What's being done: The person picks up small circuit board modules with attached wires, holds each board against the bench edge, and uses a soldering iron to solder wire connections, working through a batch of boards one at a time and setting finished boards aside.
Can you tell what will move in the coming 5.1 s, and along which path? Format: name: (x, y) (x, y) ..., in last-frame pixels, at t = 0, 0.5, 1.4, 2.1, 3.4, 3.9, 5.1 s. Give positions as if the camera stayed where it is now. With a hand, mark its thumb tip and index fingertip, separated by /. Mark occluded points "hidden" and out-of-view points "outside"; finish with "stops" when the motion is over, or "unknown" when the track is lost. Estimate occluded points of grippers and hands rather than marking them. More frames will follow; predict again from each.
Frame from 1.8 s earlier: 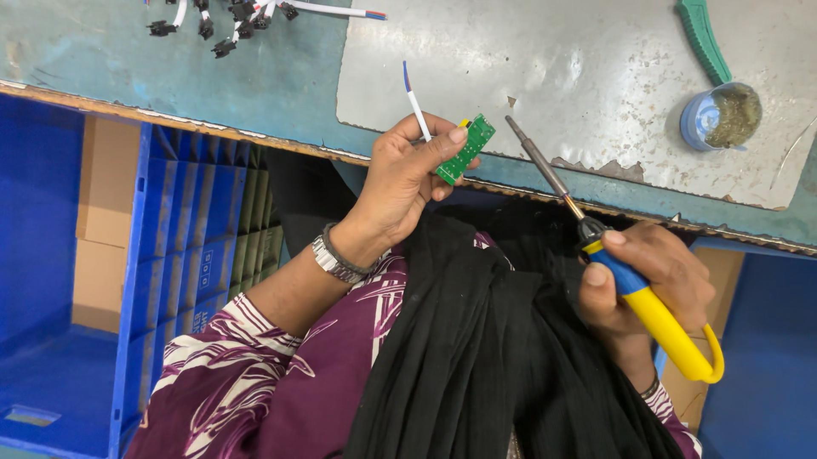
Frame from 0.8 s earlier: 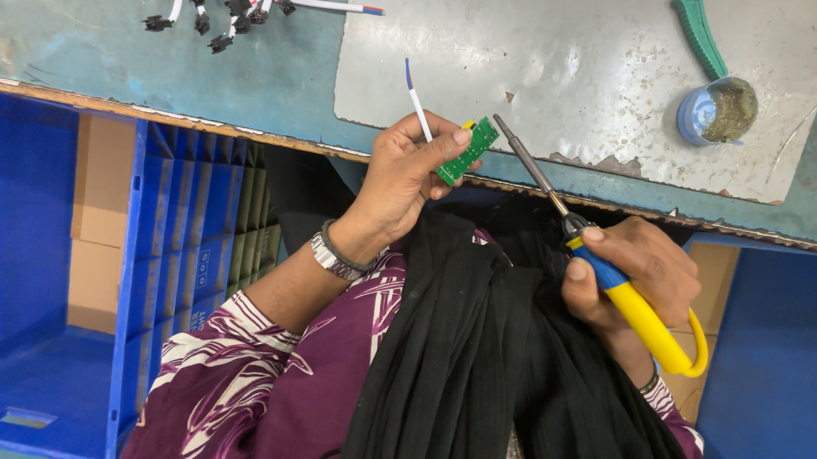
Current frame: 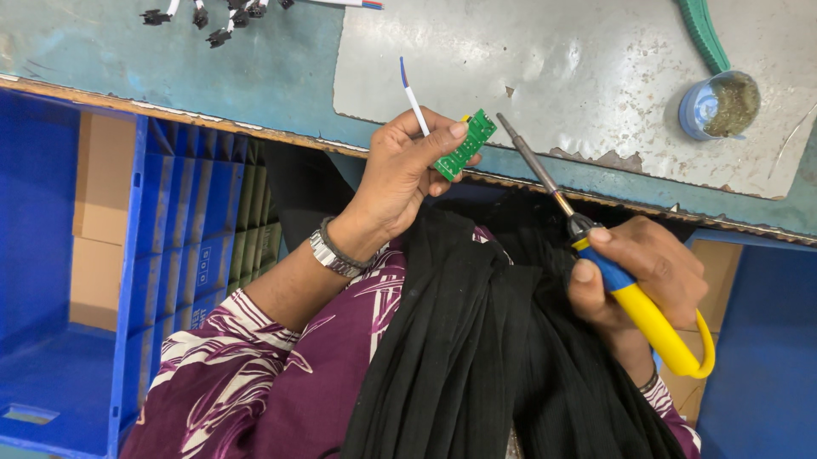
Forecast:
small green circuit board with white lead: (465, 145) (465, 145) (463, 143) (462, 136) (460, 171) (476, 155) (481, 141)
yellow and blue soldering iron: (609, 270) (600, 266) (600, 269) (648, 250) (673, 234) (684, 220) (644, 189)
left hand: (458, 127)/(458, 133) (458, 128)/(458, 133) (458, 126)/(458, 130) (453, 120)/(457, 123) (466, 191)/(458, 155) (478, 171)/(480, 136) (489, 167)/(484, 123)
right hand: (582, 255)/(603, 230) (576, 251)/(593, 228) (576, 251)/(593, 227) (625, 239)/(650, 207) (664, 236)/(694, 195) (671, 219)/(702, 182) (607, 188)/(649, 166)

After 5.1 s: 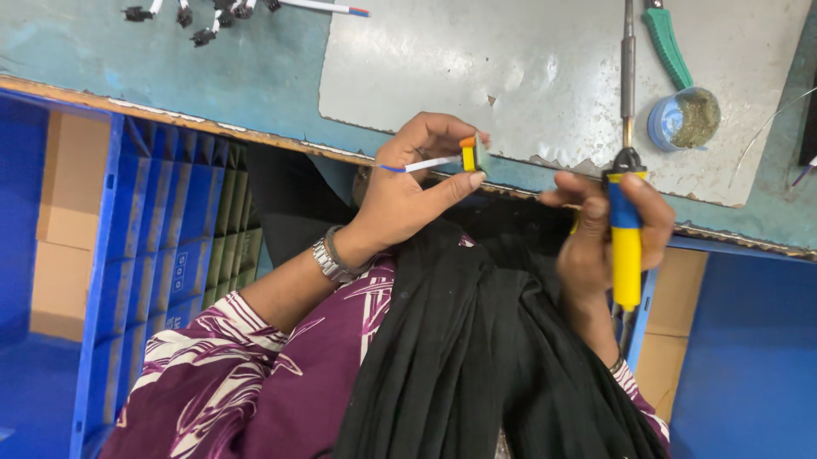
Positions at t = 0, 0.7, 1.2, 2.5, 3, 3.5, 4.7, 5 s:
small green circuit board with white lead: (472, 153) (494, 169) (498, 165) (565, 123) (566, 128) (561, 127) (523, 137) (530, 147)
yellow and blue soldering iron: (624, 204) (573, 187) (591, 172) (641, 123) (640, 127) (642, 125) (604, 159) (616, 174)
left hand: (479, 178)/(476, 136) (476, 184)/(478, 147) (471, 200)/(482, 148) (446, 176)/(463, 164) (449, 176)/(465, 164) (448, 172)/(463, 161) (410, 142)/(419, 130) (430, 144)/(437, 136)
right hand: (590, 202)/(629, 182) (496, 194)/(567, 170) (510, 186)/(594, 154) (596, 140)/(662, 93) (591, 145)/(665, 97) (582, 146)/(668, 94) (522, 160)/(607, 138) (526, 170)/(622, 155)

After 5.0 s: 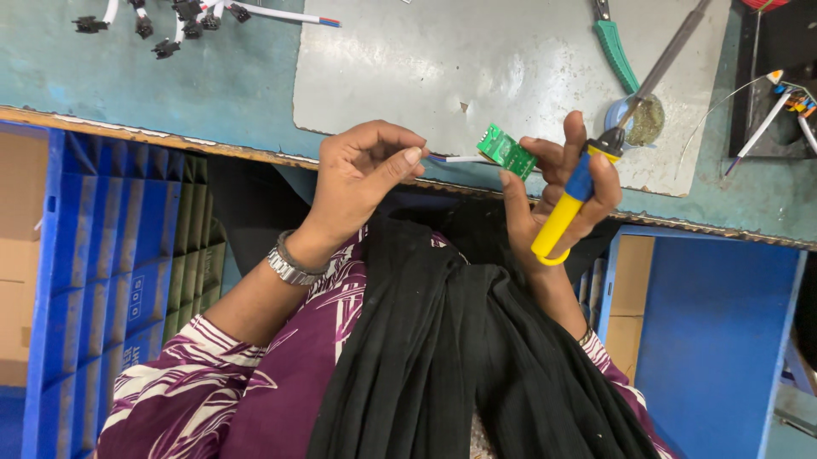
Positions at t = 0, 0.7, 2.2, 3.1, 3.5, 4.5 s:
small green circuit board with white lead: (507, 152) (505, 161) (503, 139) (527, 151) (571, 141) (457, 120)
yellow and blue soldering iron: (586, 175) (602, 158) (586, 141) (624, 140) (606, 122) (624, 174)
white connector cable with red and blue ends: (283, 14) (283, 14) (311, 32) (441, 147) (497, 157) (404, 125)
left hand: (413, 153)/(420, 144) (448, 178)/(455, 140) (330, 27)/(315, 23) (451, 150)/(452, 136) (515, 154)/(516, 139) (459, 143)/(447, 120)
right hand: (503, 174)/(591, 158) (507, 182)/(611, 147) (506, 156)/(594, 129) (536, 169)/(646, 125) (573, 162)/(641, 97) (612, 189)/(641, 155)

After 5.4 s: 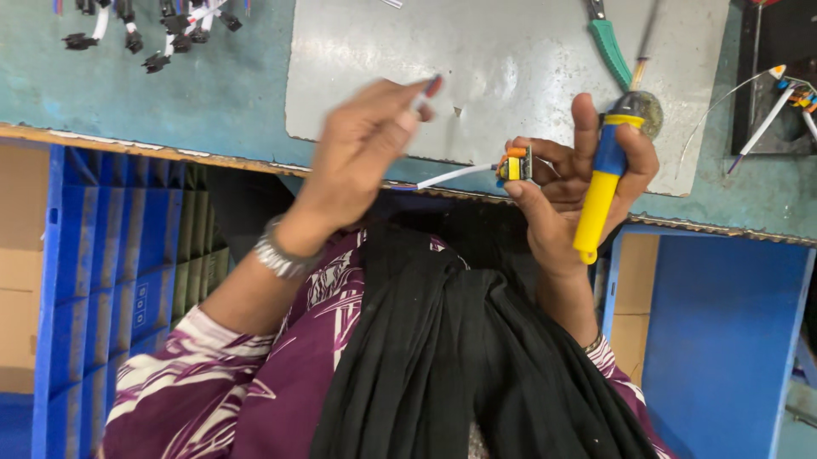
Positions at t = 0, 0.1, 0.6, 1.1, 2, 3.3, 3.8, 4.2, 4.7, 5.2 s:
small green circuit board with white lead: (516, 163) (515, 163) (565, 190) (633, 260) (636, 249) (544, 195) (574, 220) (599, 235) stops
yellow and blue soldering iron: (613, 149) (616, 149) (671, 193) (716, 299) (720, 287) (644, 210) (665, 245) (679, 269) stops
white connector cable with red and blue ends: (416, 105) (416, 111) (488, 164) (545, 51) (558, 62) (450, 99) (504, 109) (608, 88) (583, 100) (584, 102)
left hand: (430, 130)/(444, 98) (422, 125)/(437, 95) (491, 170)/(496, 156) (619, 113)/(626, 113) (613, 119)/(612, 118) (458, 103)/(455, 101) (501, 99)/(487, 114) (604, 85)/(597, 83) (600, 110)/(589, 101) (600, 110)/(594, 101)
right hand: (511, 185)/(614, 136) (511, 183)/(618, 137) (561, 208)/(689, 186) (627, 273)/(724, 302) (621, 264)/(725, 290) (539, 208)/(638, 210) (566, 233)/(665, 243) (587, 248)/(681, 269) stops

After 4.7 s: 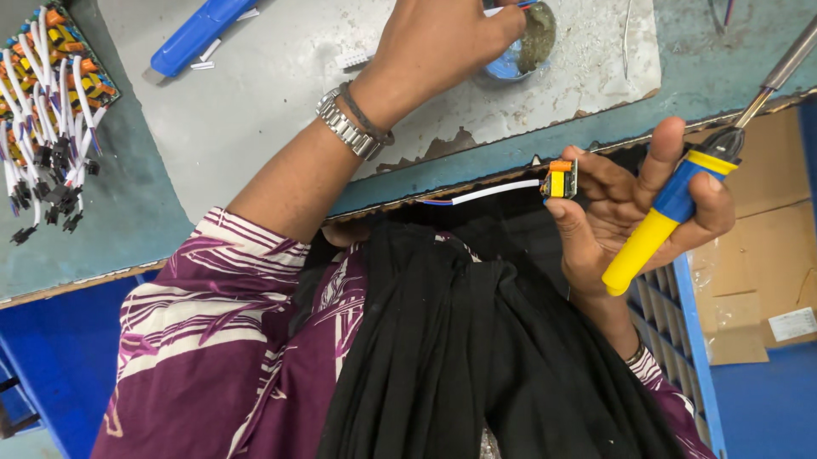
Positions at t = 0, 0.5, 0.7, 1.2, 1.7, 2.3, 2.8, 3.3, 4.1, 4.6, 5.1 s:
small green circuit board with white lead: (559, 180) (558, 178) (559, 179) (514, 163) (412, 138) (380, 104) (402, 108) (432, 91) (391, 99) (375, 98) (350, 112)
yellow and blue soldering iron: (689, 189) (687, 187) (688, 187) (644, 159) (478, 87) (445, 62) (464, 70) (473, 56) (436, 64) (424, 69) (420, 78)
white connector cable with red and blue ends: (493, 11) (497, 13) (493, 11) (375, 72) (302, 215) (307, 179) (348, 164) (343, 162) (336, 152) (328, 153) (329, 150)
left hand: (516, 14)/(506, 6) (520, 13)/(514, 1) (516, 18)/(511, 4) (397, 70)/(391, 60) (318, 203)/(311, 193) (319, 165)/(308, 143) (365, 151)/(352, 141) (354, 156)/(337, 144) (349, 144)/(332, 143) (340, 145)/(324, 137) (342, 147)/(326, 133)
right hand: (553, 198)/(679, 191) (552, 196)/(679, 190) (552, 196)/(681, 190) (513, 182)/(642, 155) (409, 160)/(506, 47) (389, 123)/(448, 38) (410, 123)/(460, 47) (421, 124)/(495, 28) (397, 126)/(436, 36) (385, 127)/(428, 37) (382, 131)/(428, 44)

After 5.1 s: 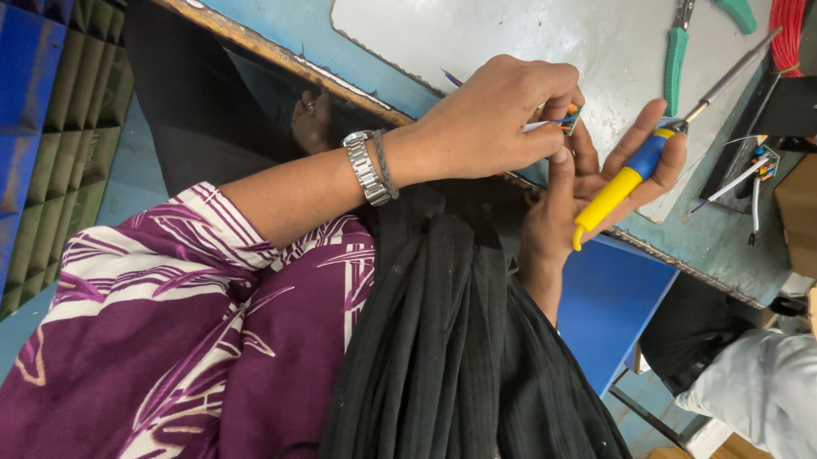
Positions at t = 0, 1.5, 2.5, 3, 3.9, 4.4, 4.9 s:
small green circuit board with white lead: (571, 117) (551, 128) (553, 131) (553, 130) (553, 134) stops
yellow and blue soldering iron: (648, 154) (636, 235) (630, 230) (613, 223) (603, 227) stops
left hand: (555, 139)/(547, 115) (533, 135)/(533, 135) (534, 140)/(533, 138) stops
right hand: (558, 144)/(673, 145) (662, 241)/(633, 225) (655, 235)/(626, 221) (635, 226)/(608, 210) (624, 229)/(601, 214) stops

